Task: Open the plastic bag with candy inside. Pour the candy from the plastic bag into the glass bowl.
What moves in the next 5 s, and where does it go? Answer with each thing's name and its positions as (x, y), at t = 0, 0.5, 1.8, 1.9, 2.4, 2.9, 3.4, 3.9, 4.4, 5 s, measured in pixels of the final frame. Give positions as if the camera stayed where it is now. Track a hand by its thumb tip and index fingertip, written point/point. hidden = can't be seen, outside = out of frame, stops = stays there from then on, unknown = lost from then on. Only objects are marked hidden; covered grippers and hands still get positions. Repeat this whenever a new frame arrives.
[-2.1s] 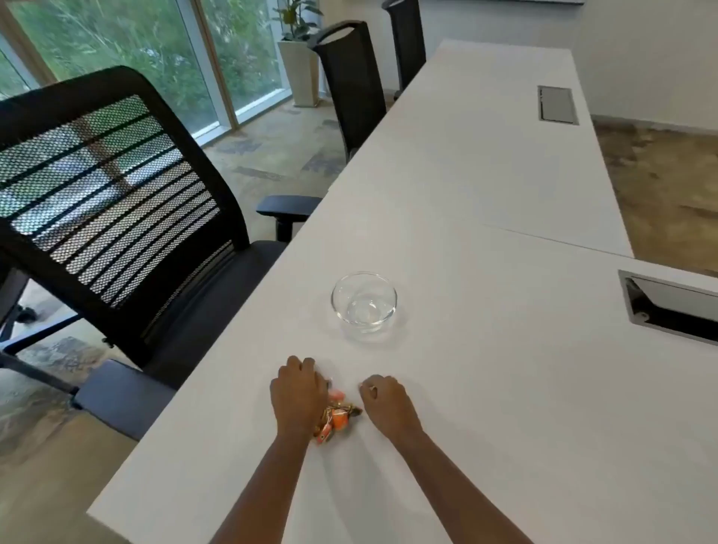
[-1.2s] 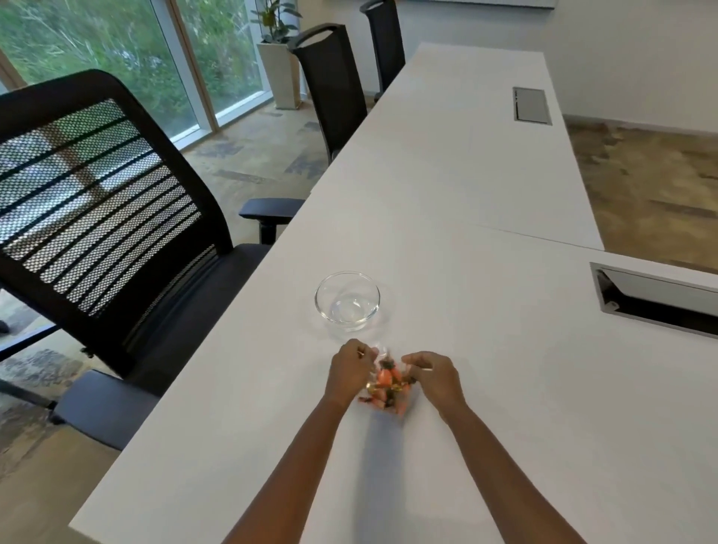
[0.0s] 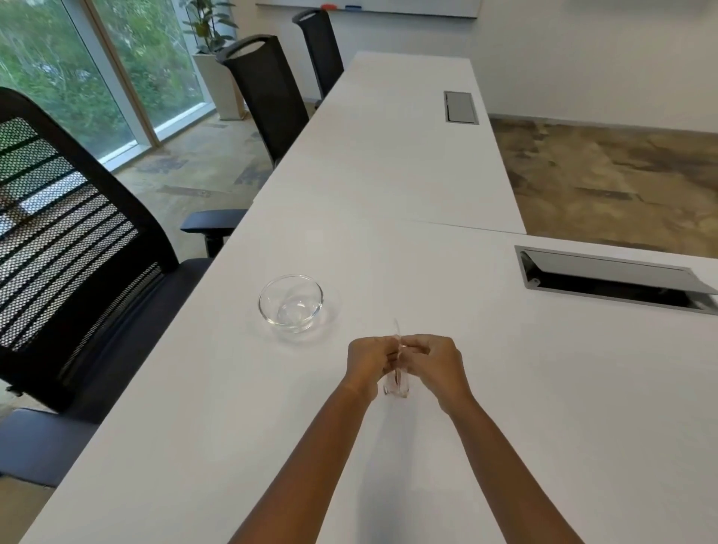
clear plastic bag: (397, 372) (418, 375) (414, 361) (414, 361) (412, 370) (417, 357) (424, 349) (423, 340) (388, 312) (326, 286)
bunch of colorful wrapped candies: (404, 378) (419, 379) (413, 365) (413, 365) (413, 373) (413, 353) (421, 347) (422, 343) (395, 316) (330, 286)
left hand: (399, 344)/(408, 348) (411, 330)/(417, 337) (400, 331)/(406, 341) (403, 331)/(408, 343) (406, 352)/(409, 361) (389, 339)/(398, 345) (413, 303)/(418, 310) (412, 296)/(421, 300) (291, 284)/(283, 275) (256, 305)/(264, 315)
right hand: (403, 355)/(393, 344) (411, 344)/(406, 344) (434, 343)/(428, 345) (427, 340)/(428, 338) (416, 358)/(422, 373) (440, 358)/(443, 366) (455, 334)/(418, 337) (447, 330)/(410, 324) (414, 298)/(397, 302) (349, 266)/(330, 273)

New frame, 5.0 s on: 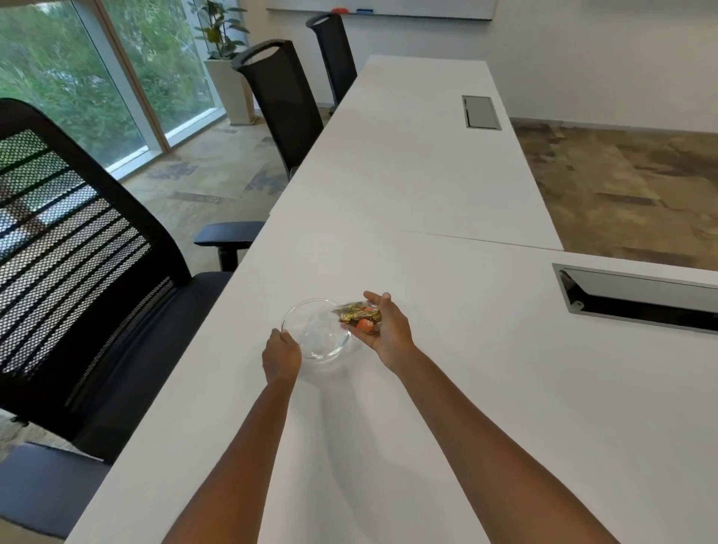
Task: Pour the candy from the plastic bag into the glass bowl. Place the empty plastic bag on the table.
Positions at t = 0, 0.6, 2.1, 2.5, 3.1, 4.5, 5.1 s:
clear plastic bag: (355, 315) (328, 321) (322, 318) (316, 292) (326, 300) (332, 434) (298, 439)
bunch of colorful wrapped candies: (360, 315) (317, 335) (316, 333) (318, 343) stops
left hand: (278, 335)/(286, 344) (278, 334)/(284, 337) (343, 324)/(322, 299) (304, 304)/(314, 298) (322, 306)/(326, 301) (265, 395)/(247, 384) (267, 428)/(263, 423)
right hand: (381, 293)/(359, 300) (332, 282)/(316, 285) (331, 278)/(321, 276) (333, 274)/(336, 258) (339, 278)/(342, 272) (351, 407)/(340, 406) (348, 382)/(343, 376)

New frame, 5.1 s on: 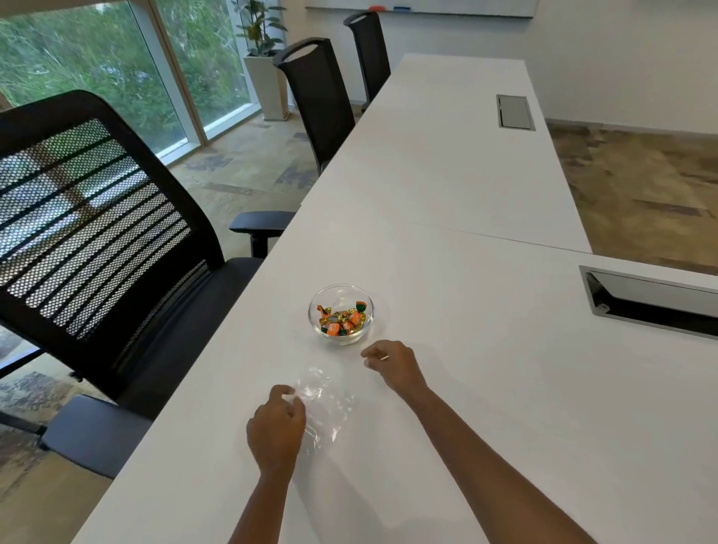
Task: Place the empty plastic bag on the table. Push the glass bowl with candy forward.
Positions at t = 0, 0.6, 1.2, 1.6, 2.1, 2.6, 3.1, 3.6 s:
bunch of colorful wrapped candies: (342, 321) (342, 321) (341, 318) (360, 305) (451, 308) (505, 335) (505, 363) (506, 367)
small glass bowl: (341, 314) (341, 314) (341, 313) (360, 299) (448, 301) (499, 325) (499, 353) (499, 359)
left hand: (292, 398)/(289, 393) (302, 334)/(276, 317) (318, 316)/(323, 309) (333, 298)/(341, 293) (410, 295)/(417, 292) (456, 315)/(460, 314) (459, 343)/(465, 345) (463, 350)/(467, 349)
right hand: (369, 362)/(364, 357) (381, 324)/(385, 319) (367, 312)/(361, 308) (386, 300)/(381, 296) (477, 304)/(475, 289) (528, 330)/(525, 316) (526, 356)/(518, 344) (525, 365)/(519, 351)

